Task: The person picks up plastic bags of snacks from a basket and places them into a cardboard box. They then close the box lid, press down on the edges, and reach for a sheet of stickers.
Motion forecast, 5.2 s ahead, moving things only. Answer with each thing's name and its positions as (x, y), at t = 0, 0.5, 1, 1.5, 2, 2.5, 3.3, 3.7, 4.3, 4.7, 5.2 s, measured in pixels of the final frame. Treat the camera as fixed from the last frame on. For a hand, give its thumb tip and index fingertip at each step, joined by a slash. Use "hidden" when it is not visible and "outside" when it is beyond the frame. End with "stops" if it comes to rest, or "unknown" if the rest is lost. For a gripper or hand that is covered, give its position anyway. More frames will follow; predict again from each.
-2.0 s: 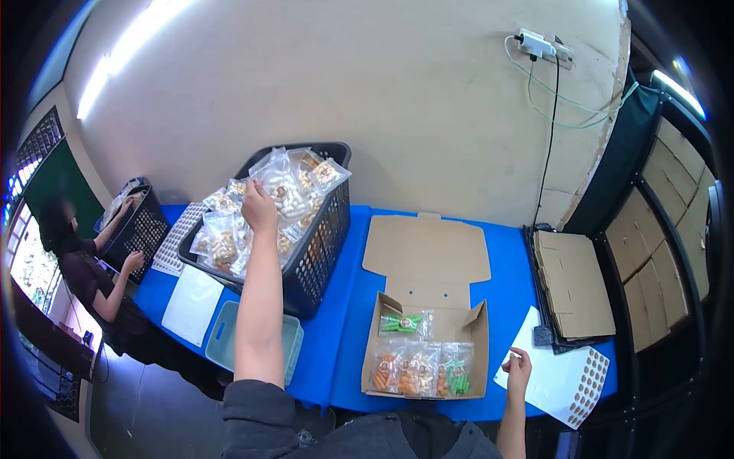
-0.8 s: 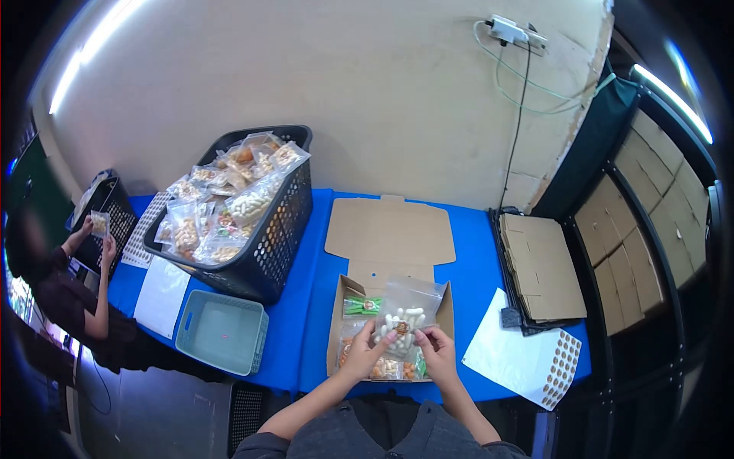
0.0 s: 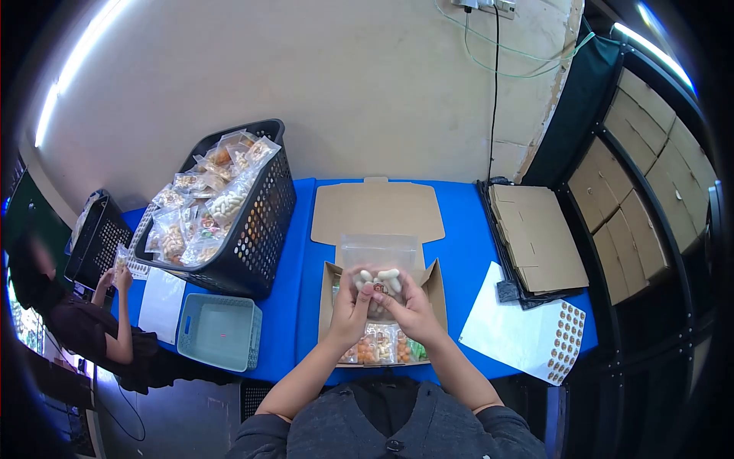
clear bag of white oval snacks: (378, 279) (355, 293) (313, 326) (301, 358) (275, 345) (296, 343) (358, 324) (382, 318) (403, 330) (399, 334) (382, 336)
left hand: (367, 285)/(368, 268) (377, 306)/(370, 281) (388, 326)/(380, 292) (355, 309)/(361, 308) (372, 331)/(370, 299) (349, 314)/(371, 312) (359, 311)/(376, 314) (356, 305)/(356, 295) (350, 341)/(348, 336) (349, 332)/(350, 326) (227, 250)/(229, 242)
right hand: (379, 295)/(375, 274) (381, 293)/(378, 282) (393, 297)/(395, 283) (388, 320)/(376, 321) (369, 329)/(375, 297) (387, 316)/(374, 311) (383, 308)/(380, 305) (398, 317)/(397, 307) (413, 325)/(414, 319) (414, 327)/(421, 319) (408, 331)/(422, 318)

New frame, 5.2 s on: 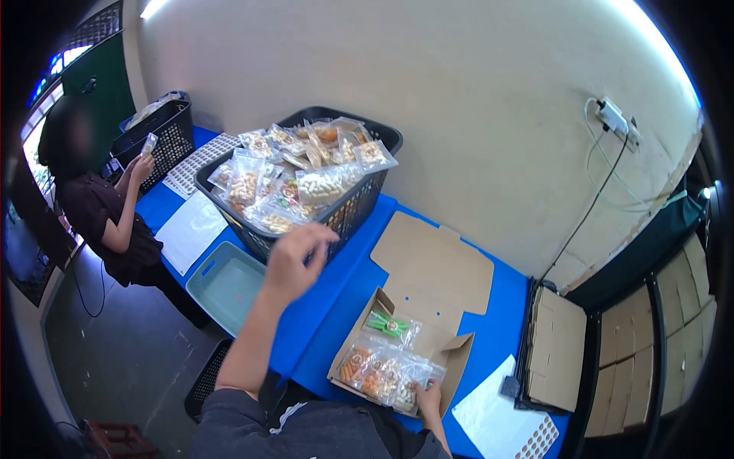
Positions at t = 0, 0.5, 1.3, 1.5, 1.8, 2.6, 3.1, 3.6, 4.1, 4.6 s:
clear bag of multicolored candies: (288, 193) (287, 192) (400, 387) (387, 388) (437, 356) (436, 359) (429, 364) (452, 360) (426, 387) (441, 358)
left hand: (323, 244)/(330, 238) (275, 213)/(277, 210) (402, 385)/(390, 379) (404, 396)/(378, 376) (416, 352)/(418, 323) (435, 362)/(431, 358) (426, 362)/(423, 361) (445, 361)/(446, 355) (435, 375)/(437, 356) (418, 375)/(435, 347)
right hand: (417, 383)/(433, 377) (438, 383)/(449, 374) (425, 379)/(456, 354) (400, 403)/(421, 360) (435, 377)/(445, 374) (448, 363)/(445, 353) (439, 369)/(433, 364) (455, 371)/(448, 356) (449, 373)/(439, 369) (461, 377)/(453, 352)

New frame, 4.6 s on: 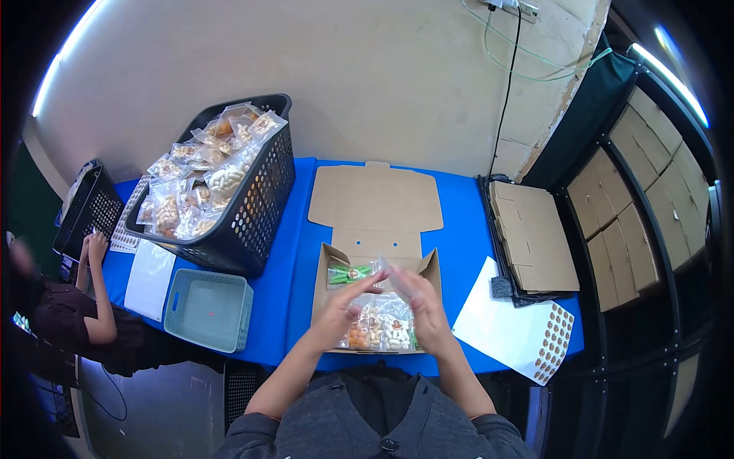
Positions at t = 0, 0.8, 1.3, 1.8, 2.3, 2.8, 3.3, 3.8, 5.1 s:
clear bag of multicolored candies: (390, 285) (395, 316) (397, 304) (394, 311) (428, 318) (417, 325) (411, 313) (400, 317) (405, 317)
left hand: (363, 310)/(378, 275) (374, 292)/(376, 263) (401, 323)/(402, 292) (383, 317)/(388, 288) (377, 331)/(375, 311) unknown
right hand: (411, 295)/(395, 274) (414, 294)/(406, 295) (393, 298)/(402, 277) (408, 320)/(404, 314) (434, 313)/(437, 309) (424, 318)/(423, 309) (399, 327)/(405, 305) (400, 338)/(413, 298) (413, 295)/(413, 283)

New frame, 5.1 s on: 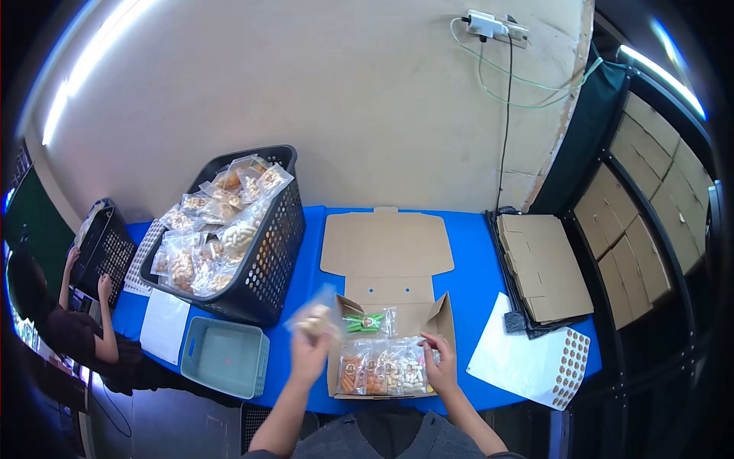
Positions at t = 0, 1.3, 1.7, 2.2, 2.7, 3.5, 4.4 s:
clear bag of cream-colored snacks: (315, 319) (375, 353) (378, 364) (384, 362) (387, 365) (382, 384) (386, 359)
left hand: (323, 332)/(315, 321) (365, 355)/(367, 343) (366, 359)/(371, 347) (383, 367)/(382, 347) (393, 376)/(385, 349) (369, 366)/(377, 357) (389, 363)/(390, 358)
right hand: (425, 346)/(424, 334) (377, 362)/(377, 345) (383, 364)/(376, 355) (391, 361)/(383, 354) (393, 358)/(387, 352) (398, 360)/(391, 359) (396, 357)/(402, 349)

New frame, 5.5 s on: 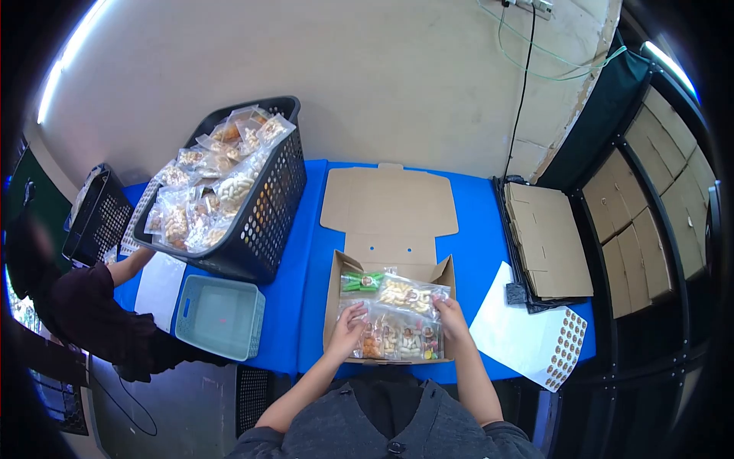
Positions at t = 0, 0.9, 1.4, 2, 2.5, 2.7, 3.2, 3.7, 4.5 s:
clear bag of cream-colored snacks: (411, 296) (404, 282) (401, 282) (409, 284) stops
clear bag of tan snacks: (173, 221) (173, 221) (173, 221) (176, 178) (412, 277) (410, 267) (209, 194) (225, 196) (246, 176)
clear bag of white oval snacks: (235, 186) (235, 186) (235, 186) (235, 186) (235, 186) (235, 186) hidden hidden (318, 327)
left hand: (365, 318)/(365, 309) (246, 293)/(240, 283) (173, 207)/(159, 194) (183, 212)/(172, 213) (375, 335)/(383, 331) (282, 274)/(285, 265) (170, 225)/(163, 215) (171, 219)/(165, 214) (293, 325)/(309, 321)
right hand: (432, 300)/(426, 301) (427, 274)/(434, 266) (437, 276)/(437, 276) (446, 290)/(440, 289) (419, 287)/(422, 270) (414, 275)/(417, 259) (217, 184)/(220, 180) (244, 192)/(226, 165) (310, 329)/(291, 313)

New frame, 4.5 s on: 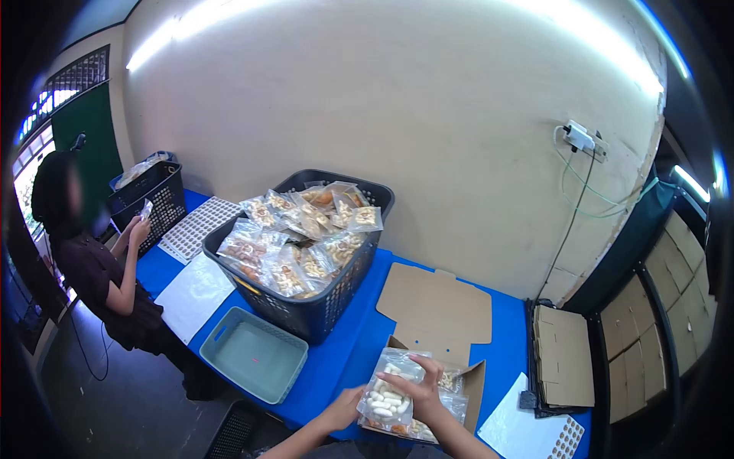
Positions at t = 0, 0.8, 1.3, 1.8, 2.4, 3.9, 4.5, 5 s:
clear bag of white oval snacks: (391, 392) (429, 417) (436, 412) (431, 399) (434, 398) (442, 407) (447, 425) (455, 403)
left hand: (365, 386)/(375, 387) (432, 414)/(433, 405) (441, 408)/(440, 400) (432, 393)/(433, 391) (435, 389)/(434, 390) (446, 403)/(445, 395) (449, 410)/(449, 403) (440, 389)/(446, 374)
right hand: (385, 392)/(381, 376) (440, 410)/(448, 390) (446, 405)/(435, 402) (441, 398)/(430, 396) (444, 391)/(434, 390) (454, 405)/(451, 396) (460, 408)/(454, 407) (475, 398)/(460, 393)

